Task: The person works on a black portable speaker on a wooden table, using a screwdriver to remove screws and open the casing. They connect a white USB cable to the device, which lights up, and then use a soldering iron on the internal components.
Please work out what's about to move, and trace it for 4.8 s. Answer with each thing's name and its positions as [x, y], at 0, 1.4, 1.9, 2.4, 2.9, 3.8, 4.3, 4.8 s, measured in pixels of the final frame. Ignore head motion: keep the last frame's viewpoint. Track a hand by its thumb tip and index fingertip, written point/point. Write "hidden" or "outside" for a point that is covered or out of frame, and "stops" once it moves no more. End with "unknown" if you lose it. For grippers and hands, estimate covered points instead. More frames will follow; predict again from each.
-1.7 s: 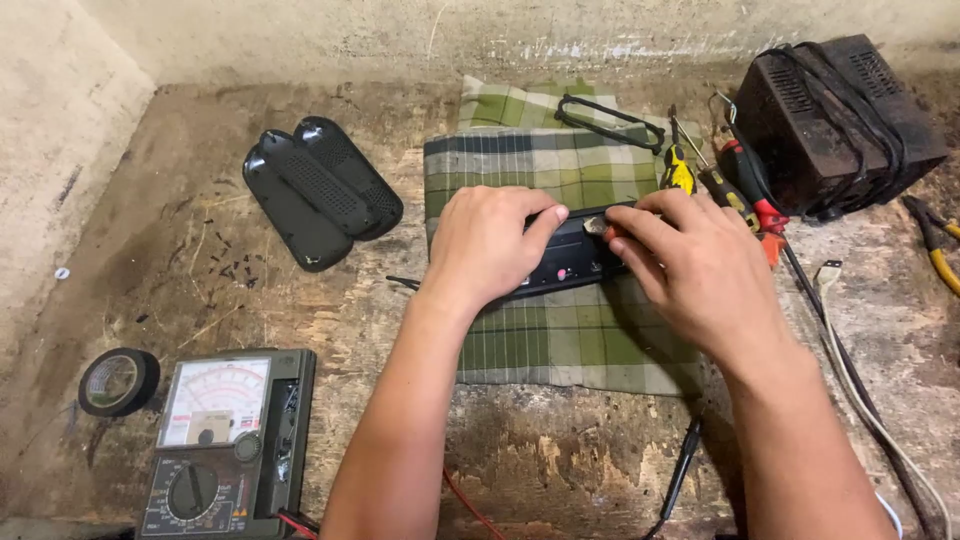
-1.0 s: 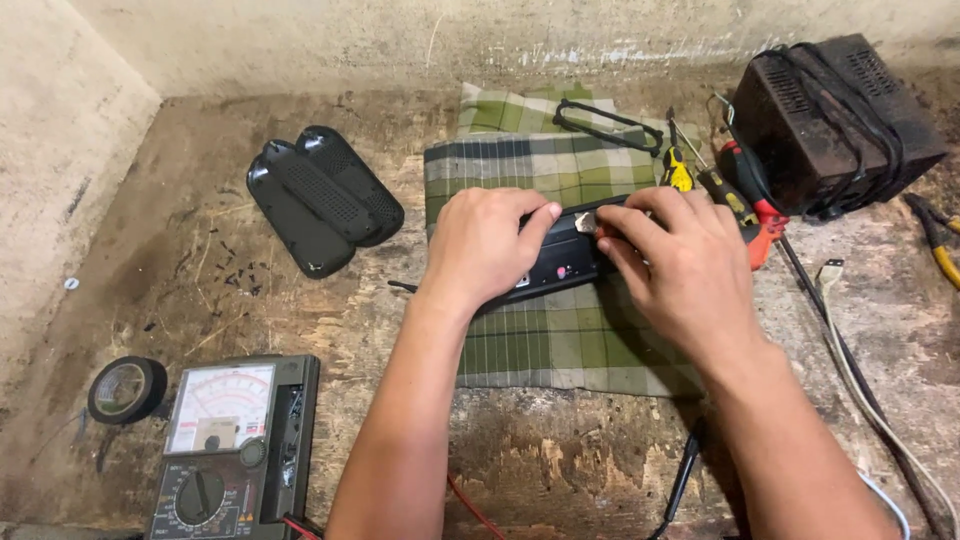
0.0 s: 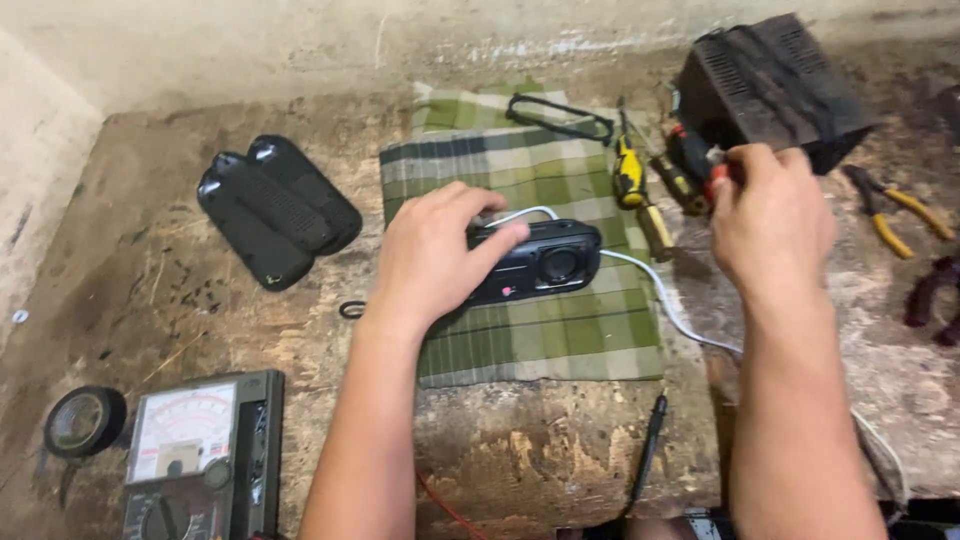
black portable speaker: [502, 264] [499, 265] [500, 264] [515, 255] [513, 248] [518, 248] [522, 242] [535, 251]
orange and black utility knife: [718, 177] [711, 253] stops
screwdriver with translucent amber handle: [651, 222] [596, 214] [581, 275] [576, 266] [590, 266] [597, 264] [598, 263] [697, 232]
left hand: [523, 227]/[502, 209] [528, 259]/[488, 219] [550, 274]/[503, 226] [558, 269]/[503, 233] [558, 269]/[497, 240] [544, 279]/[517, 223] [549, 273]/[516, 227] [538, 305]/[517, 212]
right hand: [720, 171]/[731, 163] [602, 229]/[590, 197] [599, 319]/[580, 268] [586, 296]/[575, 263] [587, 294]/[578, 266] [591, 285]/[573, 261] [593, 279]/[577, 252] [723, 224]/[734, 213]

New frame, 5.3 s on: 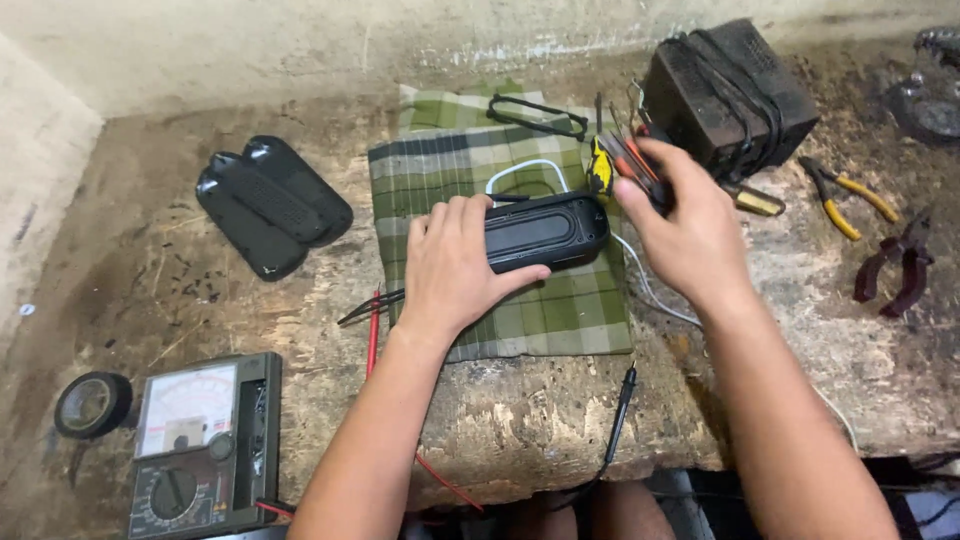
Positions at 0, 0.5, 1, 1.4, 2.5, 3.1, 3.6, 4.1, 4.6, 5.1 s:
black portable speaker: [510, 240] [478, 217] [480, 216] [484, 217] [488, 215] stops
orange and black utility knife: [642, 177] [608, 223] [604, 224] [610, 233] [605, 225] [611, 236] [607, 246] [600, 248] [614, 261] [667, 254]
left hand: [543, 274]/[487, 203] [510, 252]/[460, 184] [510, 251]/[466, 184] [515, 252]/[471, 189] stops
right hand: [622, 187]/[639, 142] [568, 218]/[565, 186] [570, 215]/[564, 185] [570, 214]/[564, 188] [579, 221]/[576, 192] [577, 232]/[585, 212] [576, 242]/[589, 227] [573, 241]/[587, 223] [594, 224]/[604, 205] [578, 220]/[563, 205]

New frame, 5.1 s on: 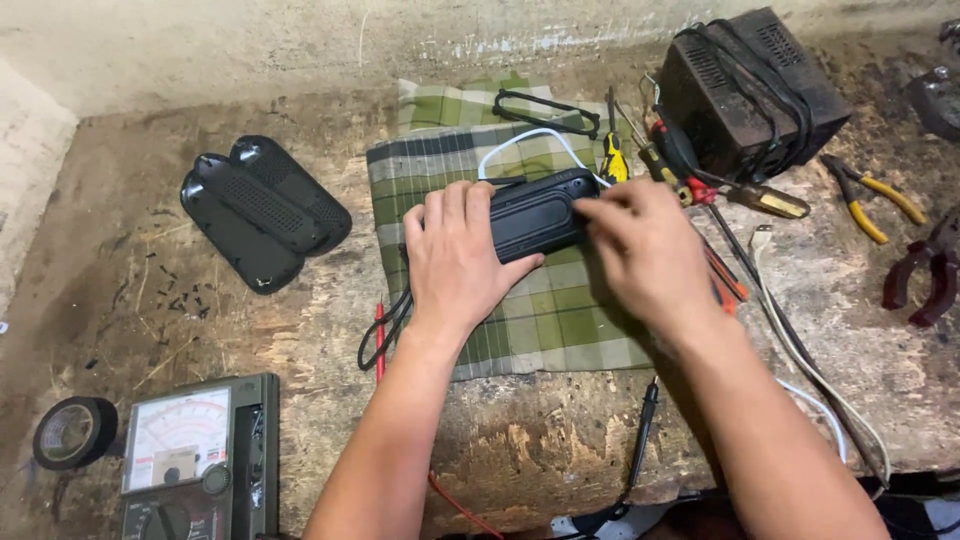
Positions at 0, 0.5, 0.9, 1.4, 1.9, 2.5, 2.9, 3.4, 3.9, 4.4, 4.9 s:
black portable speaker: [504, 222] [505, 221] [503, 221] [503, 221] [506, 221] [506, 219] [509, 198] [507, 221] [502, 262] [477, 272] [506, 277]
screwdriver with translucent amber handle: [758, 197] [758, 197] [758, 197] [758, 197] [758, 197] [758, 197] [800, 206] [795, 196] [648, 215] [466, 239] [630, 119]
white USB cable: [579, 159] [579, 159] [579, 159] [579, 159] [579, 159] [579, 159] [579, 159] [579, 159] [579, 159] [666, 315] [727, 256]
left hand: [532, 261]/[488, 195] [529, 260]/[488, 196] [530, 264]/[488, 196] [534, 260]/[488, 197] [528, 262]/[489, 195] [535, 253]/[485, 186] [530, 240]/[466, 178] [532, 259]/[477, 189] [514, 240]/[457, 196] [509, 287]/[491, 259] [516, 282]/[490, 244]
right hand: [595, 226]/[579, 211] [573, 243]/[559, 223] [558, 231]/[556, 198] [583, 219]/[571, 195] [610, 206]/[592, 199] [703, 203]/[712, 183] [697, 227]/[729, 191] [738, 211]/[742, 182] [740, 178]/[750, 177] [484, 237]/[504, 235] [612, 121]/[611, 128]

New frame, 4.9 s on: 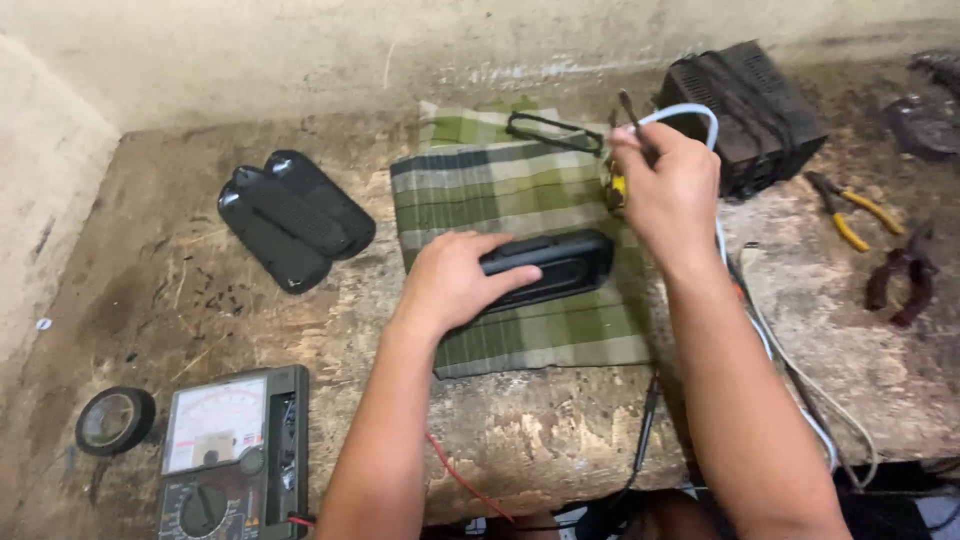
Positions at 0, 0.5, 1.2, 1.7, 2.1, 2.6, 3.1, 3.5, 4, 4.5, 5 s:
black portable speaker: [525, 273] [455, 183] [546, 202] [542, 200] [535, 184] [514, 193] [500, 190] [528, 206] [539, 209] [545, 213] [547, 213]
screwdriver with translucent amber handle: [639, 132] [562, 190] [593, 230] [578, 236] [567, 241] [592, 210] [622, 173] [620, 188] [603, 204] [594, 216] [594, 216]
left hand: [536, 276]/[510, 245] [406, 164]/[479, 191] [492, 191]/[505, 171] [529, 211]/[509, 174] [498, 193]/[507, 161] [491, 192]/[521, 189] [448, 187]/[528, 211] [478, 202]/[550, 229] [500, 206]/[549, 223] [528, 209]/[551, 226] [537, 211]/[553, 225]
right hand: [621, 136]/[619, 142] [556, 195]/[542, 189] [565, 178]/[548, 208] [562, 155]/[531, 181] [574, 171]/[562, 184] [580, 171]/[538, 198] [573, 179]/[570, 139] [591, 176]/[552, 168] [597, 163]/[560, 188] stops

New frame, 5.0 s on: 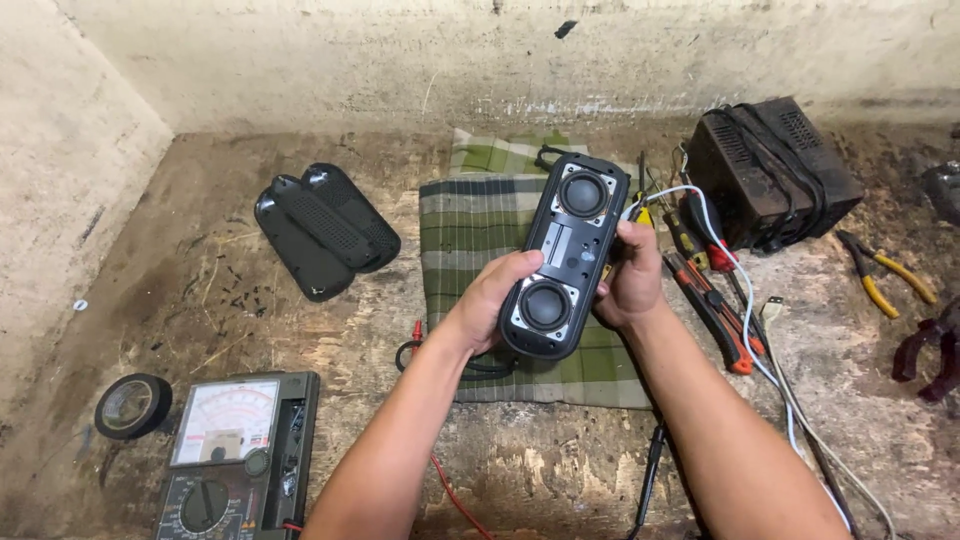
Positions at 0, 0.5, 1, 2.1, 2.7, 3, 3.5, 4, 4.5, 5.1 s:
black portable speaker: [566, 255] [573, 259] [569, 255] [483, 232] [479, 208] [493, 209] [493, 215] stops
screwdriver with translucent amber handle: [609, 270] [638, 222] [616, 270] [548, 235] hidden hidden hidden hidden hidden hidden
left hand: [555, 254]/[570, 268] [561, 272]/[577, 269] [551, 262]/[572, 262] [434, 213]/[480, 197] [417, 204]/[455, 179] [440, 218]/[457, 199] [472, 207]/[453, 188] [450, 199]/[450, 196] stops
right hand: [621, 218]/[585, 226] [633, 229]/[600, 236] [625, 219]/[591, 230] [562, 270]/[550, 240] [535, 252]/[533, 225] [563, 224]/[550, 215] [555, 235]/[557, 205] [566, 238]/[574, 201] [558, 240]/[566, 204] [543, 246]/[565, 206]

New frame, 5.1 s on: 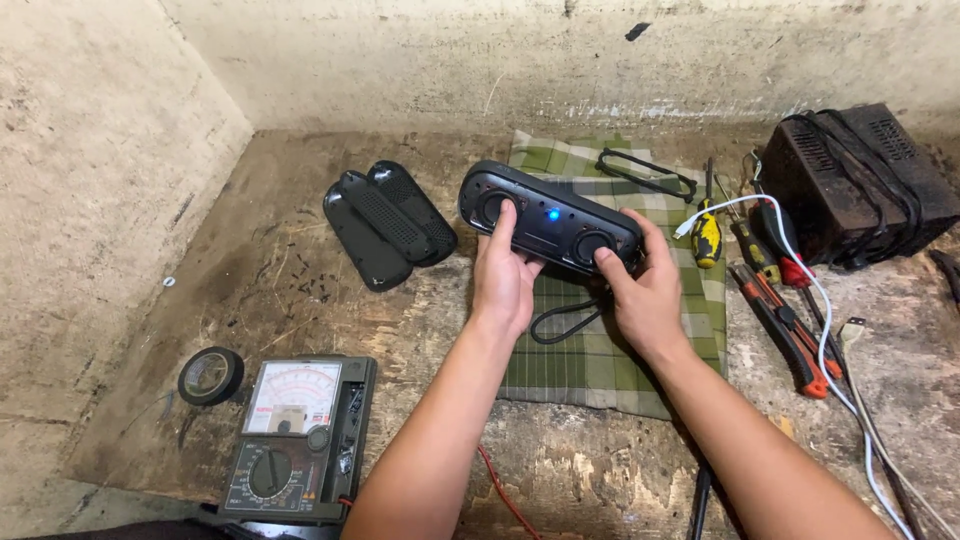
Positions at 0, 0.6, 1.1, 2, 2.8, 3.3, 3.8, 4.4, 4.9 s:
black portable speaker: [550, 220] [549, 220] [548, 220] [545, 221] [519, 238] [522, 240] [522, 241] [527, 239] [556, 276]
left hand: [507, 200]/[510, 197] [506, 201]/[507, 198] [506, 202]/[507, 199] [501, 199]/[507, 202] [491, 199]/[469, 209] [493, 201]/[472, 210] [493, 202]/[472, 212] [471, 180]/[499, 199] [531, 203]/[589, 239]
right hand: [604, 250]/[628, 210] [599, 249]/[623, 212] [600, 249]/[622, 212] [594, 255]/[619, 214] [562, 284]/[591, 233] [562, 287]/[591, 237] [563, 286]/[591, 234] [699, 226]/[686, 198] [679, 222]/[686, 212]

